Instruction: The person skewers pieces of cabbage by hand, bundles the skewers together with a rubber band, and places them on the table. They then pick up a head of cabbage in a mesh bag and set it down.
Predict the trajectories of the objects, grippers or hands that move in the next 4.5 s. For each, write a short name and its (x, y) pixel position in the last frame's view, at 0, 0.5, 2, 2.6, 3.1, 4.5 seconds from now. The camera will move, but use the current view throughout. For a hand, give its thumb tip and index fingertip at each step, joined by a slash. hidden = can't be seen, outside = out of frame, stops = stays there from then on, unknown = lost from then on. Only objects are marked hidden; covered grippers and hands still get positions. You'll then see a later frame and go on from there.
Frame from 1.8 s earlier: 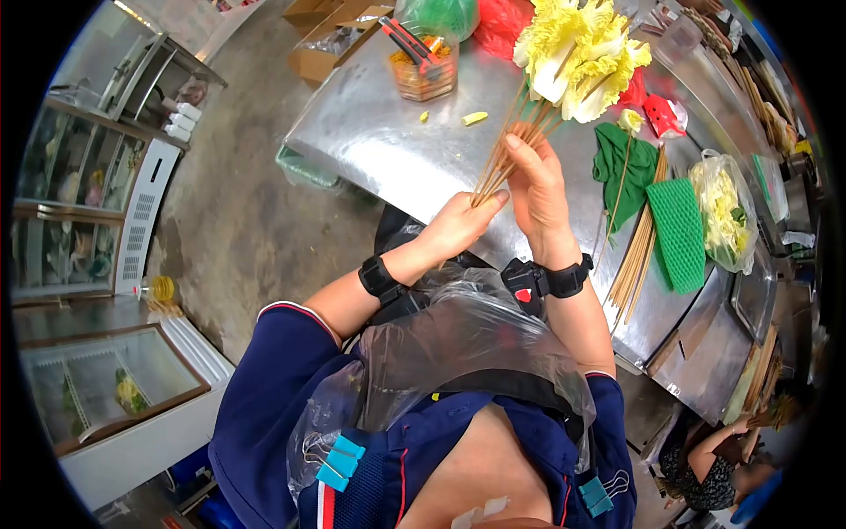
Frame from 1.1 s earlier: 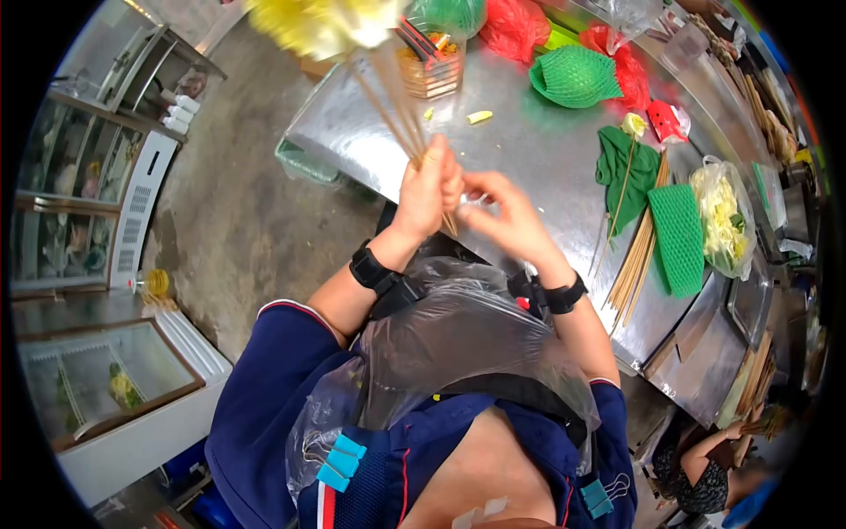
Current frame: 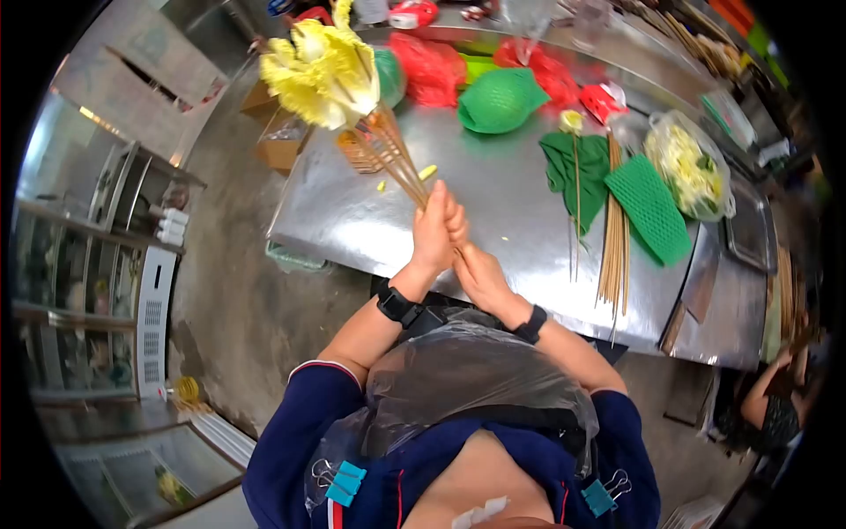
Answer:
bundle of cabbage skewers: (354, 112) (368, 109) (256, 177) (272, 177) (264, 180) (285, 128)
left hand: (437, 184)/(438, 219) (452, 186)/(455, 229) (335, 199)/(349, 223) (335, 203)/(352, 226) (326, 202)/(343, 226) (369, 187)/(381, 211)
right hand: (453, 257)/(453, 248) (467, 268)/(473, 263) (551, 250)/(551, 246) (405, 168)/(401, 161) (352, 134)/(358, 127) (395, 151)/(394, 155)

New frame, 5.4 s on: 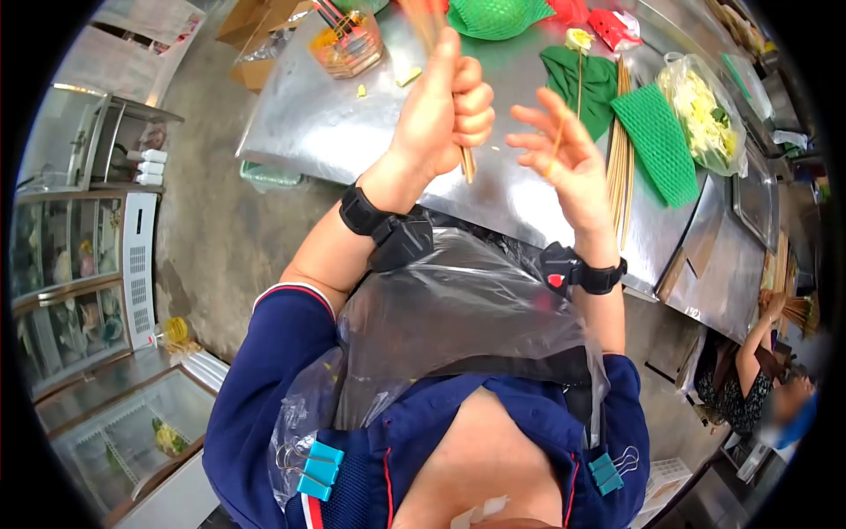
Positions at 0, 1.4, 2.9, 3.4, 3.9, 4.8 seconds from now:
bundle of cabbage skewers: (430, 24) outside (360, 36) (279, 36) (325, 7) (322, 14)
yellow rubber band: (555, 143) (485, 116) (438, 107) (445, 118) (438, 144) (434, 128)
left hand: (434, 32)/(442, 90) (411, 48)/(423, 93) (377, 41)/(399, 86) (345, 40)/(373, 81) (374, 37)/(402, 92) (387, 32)/(397, 76)
right hand: (529, 157)/(539, 92) (481, 145)/(461, 118) (506, 128)/(475, 145) (442, 132)/(431, 99) (479, 93)/(439, 118) (496, 89)/(497, 68)

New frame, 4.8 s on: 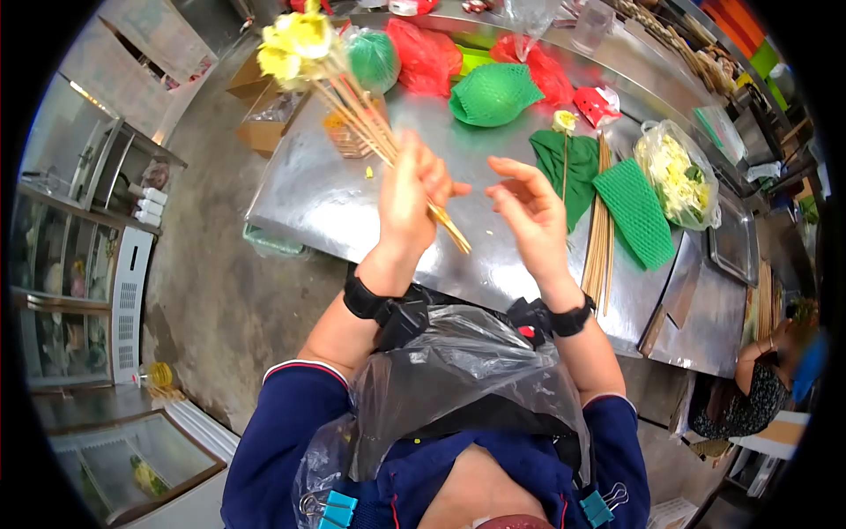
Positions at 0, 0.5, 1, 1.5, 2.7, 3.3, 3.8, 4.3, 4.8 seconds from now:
bundle of cabbage skewers: (346, 99) (421, 94) (556, 140) (545, 139) (519, 151) stops
cabbage head in green mesh: (493, 94) (493, 94) (493, 94) (504, 87) (267, 182) (290, 178) (291, 175) stops
long cabbage scrap: hidden (412, 161) (412, 161) (412, 161) (412, 161) (389, 167) (364, 187) (610, 182) hidden
left hand: (409, 131)/(417, 174) (473, 147)/(491, 166) (484, 201)/(477, 207) (504, 110)/(499, 65) (286, 205)/(239, 194) (315, 203)/(276, 187) (315, 201)/(275, 187) (322, 194)/(285, 179) (322, 197)/(285, 182)
right hand: (497, 188)/(498, 168) (498, 247)/(493, 244) (538, 253)/(530, 263) (533, 251)/(526, 262) (509, 228)/(518, 203) (382, 170)/(385, 162) (361, 194)/(357, 183) (623, 168)/(614, 160) (599, 188)/(601, 172)

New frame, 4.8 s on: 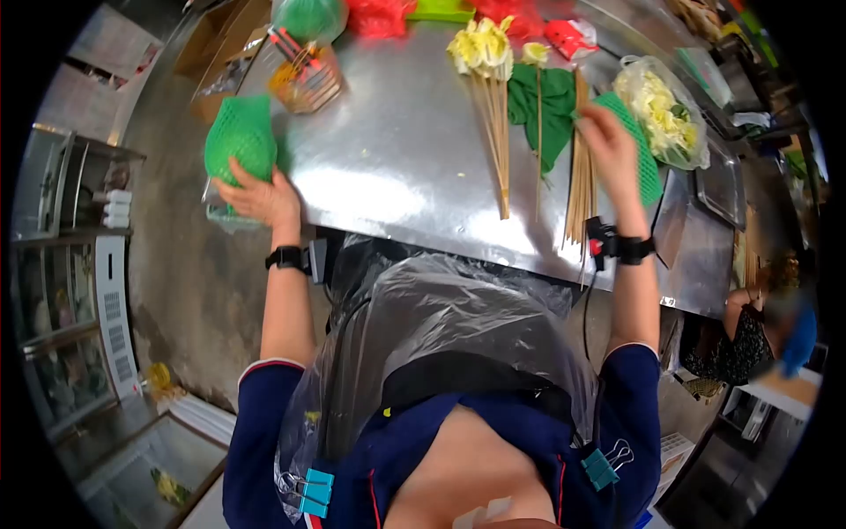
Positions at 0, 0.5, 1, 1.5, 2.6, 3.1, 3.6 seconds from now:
cabbage head in green mesh: (241, 142) (243, 146) (242, 145) (227, 150) (401, 175) (418, 162) (415, 185)
left hand: (274, 164)/(231, 157) (276, 167)/(242, 145) (284, 158)/(240, 146) (216, 156)/(193, 162) (379, 192)/(358, 159) (412, 212)/(386, 145) (378, 162)/(376, 161)
right hand: (582, 124)/(583, 107) (458, 175)/(452, 168) (640, 111)/(663, 90) (462, 228)/(456, 218) (413, 228)/(429, 173) (462, 182)/(446, 152) (432, 168)/(419, 168)

